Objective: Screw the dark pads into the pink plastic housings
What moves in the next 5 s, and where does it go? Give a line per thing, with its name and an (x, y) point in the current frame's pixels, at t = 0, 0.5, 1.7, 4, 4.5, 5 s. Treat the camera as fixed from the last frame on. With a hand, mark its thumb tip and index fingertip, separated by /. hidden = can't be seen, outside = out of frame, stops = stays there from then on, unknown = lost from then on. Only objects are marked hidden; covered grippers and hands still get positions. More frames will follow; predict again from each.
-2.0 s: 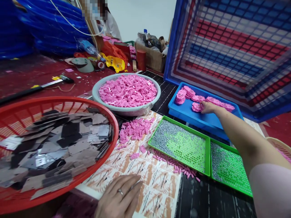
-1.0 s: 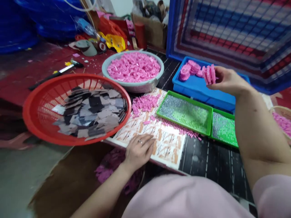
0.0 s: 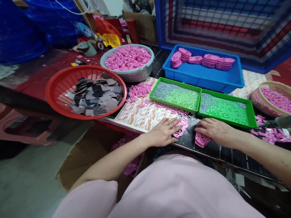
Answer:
pink plastic housing: hidden hidden (199, 134) (189, 136) stops
pink plastic housing: (202, 139) (196, 138) (213, 137) (202, 142) stops
left hand: (176, 139)/(182, 126) (183, 142)/(184, 128) (195, 146)/(197, 132) (119, 94)/(116, 90) (100, 80)/(102, 80) (151, 102)/(148, 104)
right hand: (206, 130)/(194, 129) (198, 131)/(189, 130) (219, 135)/(210, 128) unknown

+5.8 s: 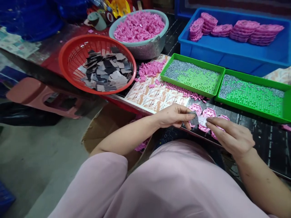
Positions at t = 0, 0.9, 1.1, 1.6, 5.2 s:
pink plastic housing: (222, 123) (222, 123) (222, 123) (222, 123) (230, 118)
dark gray pad: (203, 122) (197, 121) (192, 124) (214, 119) (228, 125)
left hand: (202, 118)/(194, 122) (184, 123)/(191, 105) (188, 131)/(200, 106) (128, 69)/(127, 65) (229, 128)/(226, 122)
right hand: (213, 130)/(207, 125) (198, 126)/(196, 120) (197, 134)/(191, 130) (218, 127)/(217, 120) unknown

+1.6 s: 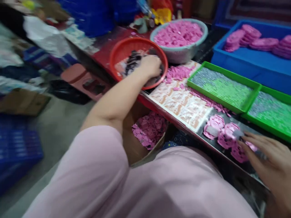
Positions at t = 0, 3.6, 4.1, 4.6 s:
pink plastic housing: (242, 150) (257, 137) stops
dark gray pad: (238, 134) (252, 144) (255, 144) (255, 146)
left hand: (158, 68)/(157, 65) (252, 148)/(249, 141) (250, 145)/(250, 141) (252, 145)/(250, 142)

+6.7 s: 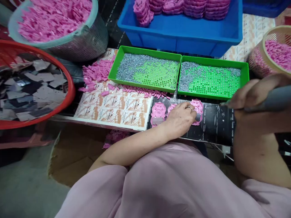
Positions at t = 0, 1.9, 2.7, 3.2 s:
gray electric screwdriver: hidden (268, 76) (247, 102) (261, 52)
left hand: (195, 119)/(193, 114) (196, 122)/(201, 114) stops

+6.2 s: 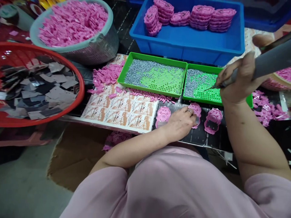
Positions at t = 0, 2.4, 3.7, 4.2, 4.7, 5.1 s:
gray electric screwdriver: (260, 65) hidden (265, 127) (268, 141) (256, 129) (256, 127)
left hand: (197, 123)/(194, 119) (196, 122)/(193, 120) (196, 123)/(198, 117) (203, 125)/(198, 123) (196, 130)/(198, 117) (196, 127)/(197, 118)

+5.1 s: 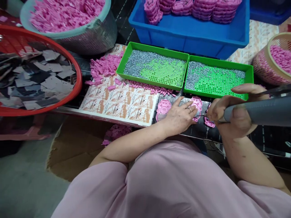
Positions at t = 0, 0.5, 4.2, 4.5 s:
pink plastic housing: (163, 110) (163, 110) (163, 110) (168, 106)
pink plastic housing: (196, 108) (197, 107) (202, 109) (201, 112)
gray electric screwdriver: (259, 111) (271, 52) hidden hidden
left hand: (196, 120)/(197, 111) (194, 124)/(200, 113) (198, 120)/(207, 116) (178, 117)/(178, 112)
right hand: (233, 110)/(238, 92) (261, 31)/(262, 38) unknown

